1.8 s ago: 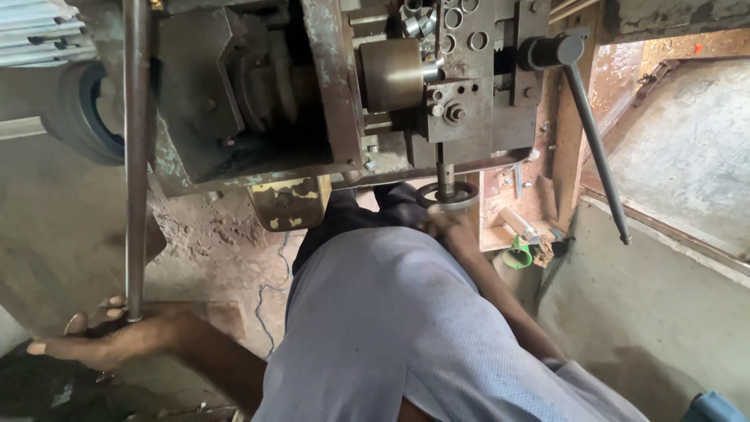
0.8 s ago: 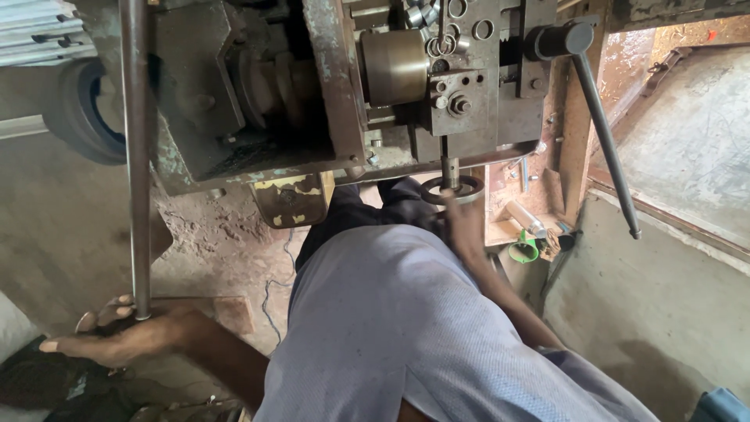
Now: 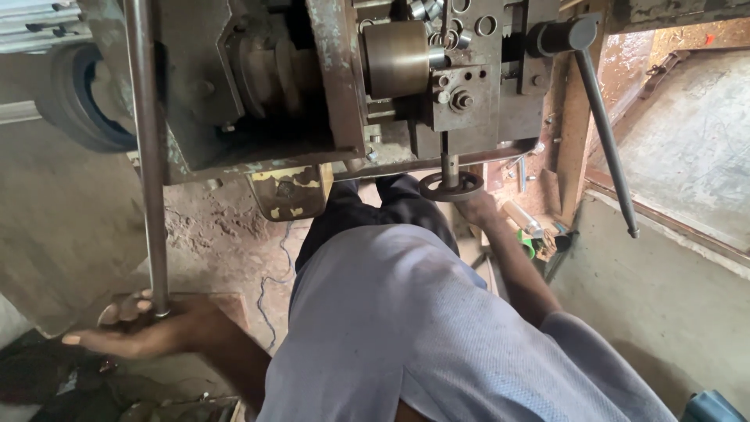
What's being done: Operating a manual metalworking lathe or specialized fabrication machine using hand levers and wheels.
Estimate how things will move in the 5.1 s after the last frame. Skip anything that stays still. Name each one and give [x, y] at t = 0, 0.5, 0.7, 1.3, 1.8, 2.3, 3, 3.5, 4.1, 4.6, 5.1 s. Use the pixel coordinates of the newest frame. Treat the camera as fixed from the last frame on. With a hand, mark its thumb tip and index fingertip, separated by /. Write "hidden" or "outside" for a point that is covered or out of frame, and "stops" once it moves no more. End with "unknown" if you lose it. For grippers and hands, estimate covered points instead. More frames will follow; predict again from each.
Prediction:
left hand: [142, 298]/[81, 341] [73, 338]/[58, 327] [84, 331]/[53, 337] [113, 311]/[57, 346] [123, 301]/[58, 344] [145, 294]/[85, 342] [125, 293]/[59, 343] [124, 296]/[59, 342] [133, 299]/[65, 343] [127, 298]/[63, 347] [126, 298]/[64, 344]
right hand: [446, 192]/[440, 185] [444, 197]/[441, 189] [452, 197]/[446, 204] [507, 178]/[472, 191] [430, 197]/[431, 194] [441, 199]/[438, 194] [440, 199]/[438, 198] [509, 180]/[473, 188] [472, 189]/[459, 204] [457, 208]/[449, 206] [431, 202]/[434, 197]

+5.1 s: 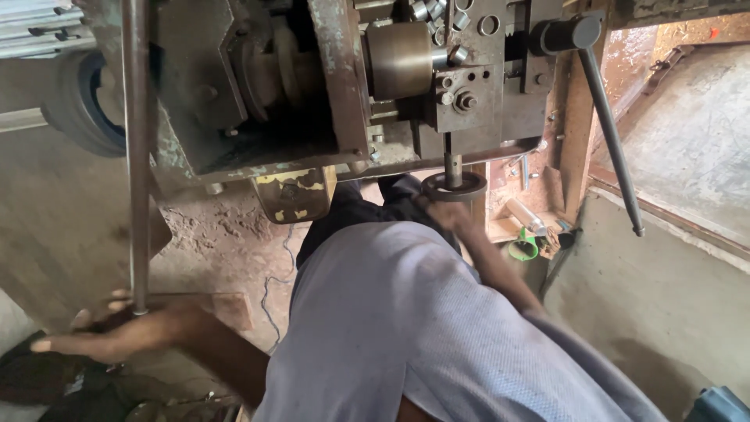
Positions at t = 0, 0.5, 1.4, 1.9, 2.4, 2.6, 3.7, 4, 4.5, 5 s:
left hand: [122, 299]/[59, 346] [118, 303]/[52, 349] [118, 306]/[59, 346] [124, 300]/[61, 344] [138, 300]/[84, 347] [118, 303]/[59, 349] [102, 313]/[53, 343] [122, 304]/[59, 347] [128, 302]/[69, 343] [131, 302]/[75, 346]
right hand: [428, 201]/[432, 196] [433, 206]/[432, 211] [502, 181]/[476, 204] [472, 200]/[465, 201] [439, 196]/[431, 191] [438, 209]/[438, 204] [511, 180]/[474, 189] [496, 182]/[469, 203] [469, 205]/[461, 208] [439, 200]/[434, 195]

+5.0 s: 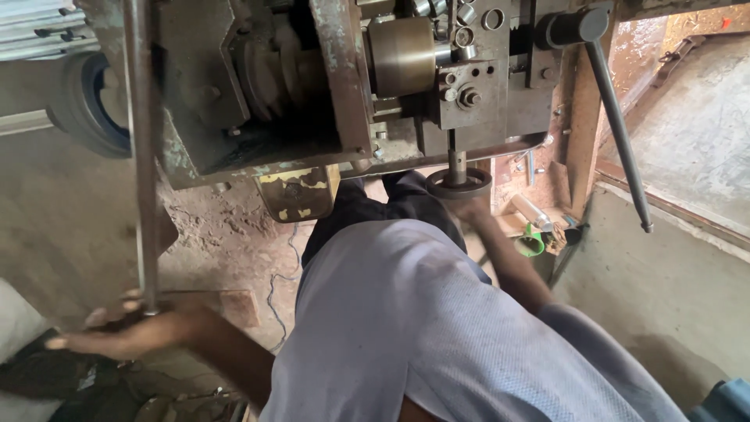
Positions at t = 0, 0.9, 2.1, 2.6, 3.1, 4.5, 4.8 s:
left hand: [133, 299]/[78, 343] [122, 302]/[61, 339] [112, 312]/[53, 347] [126, 300]/[71, 343] [113, 303]/[58, 341] [131, 297]/[73, 337] [143, 296]/[96, 326]
right hand: [440, 194]/[436, 189] [511, 175]/[476, 180] [433, 199]/[432, 203] [433, 201]/[431, 198] [440, 202]/[439, 208] [479, 194]/[471, 203] [443, 199]/[442, 193]

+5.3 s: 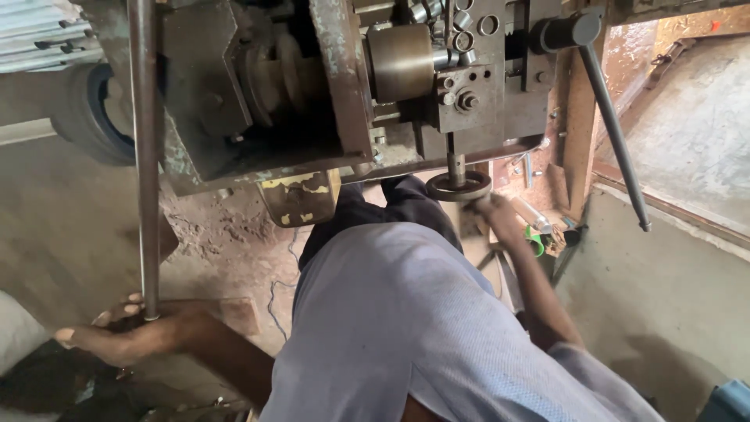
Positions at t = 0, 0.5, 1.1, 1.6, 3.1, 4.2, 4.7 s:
left hand: [120, 301]/[63, 337] [131, 299]/[69, 333] [130, 300]/[71, 331] [134, 298]/[76, 331] [133, 300]/[69, 333] [133, 299]/[84, 335] [146, 298]/[90, 340]
right hand: [467, 201]/[463, 198] [495, 181]/[471, 192] [513, 175]/[475, 186] [458, 189]/[452, 191] [507, 179]/[476, 184] [457, 206]/[451, 214] [429, 203]/[431, 189]

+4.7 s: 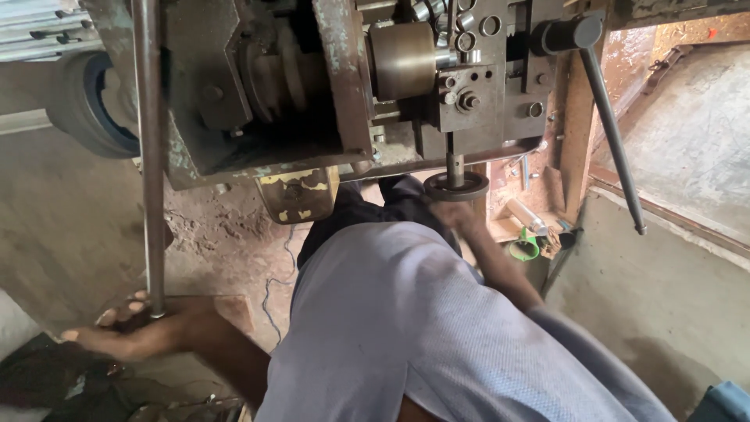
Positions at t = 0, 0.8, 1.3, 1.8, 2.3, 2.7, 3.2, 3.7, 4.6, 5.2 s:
long steel lever: [151, 155] [145, 156] [141, 159] [146, 156] [153, 156] [141, 157] [142, 157] [140, 158] [150, 162] [137, 158]
left hand: [139, 296]/[80, 338] [100, 310]/[49, 340] [98, 314]/[48, 345] [122, 301]/[64, 342] [152, 299]/[94, 346] [120, 299]/[49, 342] [116, 303]/[48, 342] [105, 307]/[47, 348] [146, 303]/[93, 346] [120, 302]/[50, 344]
right hand: [426, 203]/[428, 190] [505, 183]/[471, 188] [503, 178]/[470, 196] [465, 200]/[458, 202] [454, 196]/[445, 187] [460, 197]/[455, 192] [504, 181]/[471, 187] [503, 178]/[469, 191] [446, 199]/[436, 191] [444, 198]/[442, 191]

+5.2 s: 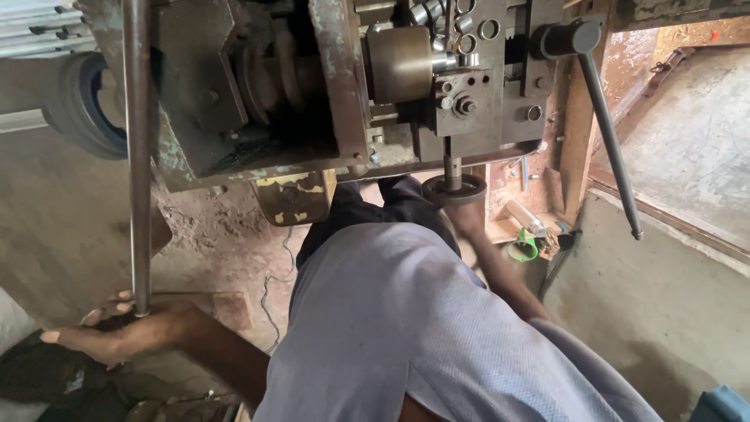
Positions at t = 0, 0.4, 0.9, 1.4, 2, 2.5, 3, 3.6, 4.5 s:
left hand: [121, 298]/[52, 339] [120, 299]/[54, 338] [110, 297]/[47, 340] [122, 295]/[58, 339] [127, 298]/[71, 340] [106, 321]/[54, 336] [92, 321]/[61, 322] [132, 293]/[64, 334] [124, 297]/[65, 342]
right hand: [446, 196]/[444, 189] [500, 183]/[469, 189] [506, 178]/[473, 185] [462, 196]/[455, 198] [438, 204]/[433, 199] [440, 202]/[436, 209] [513, 179]/[476, 185] [481, 183]/[461, 202] [443, 200]/[427, 192]

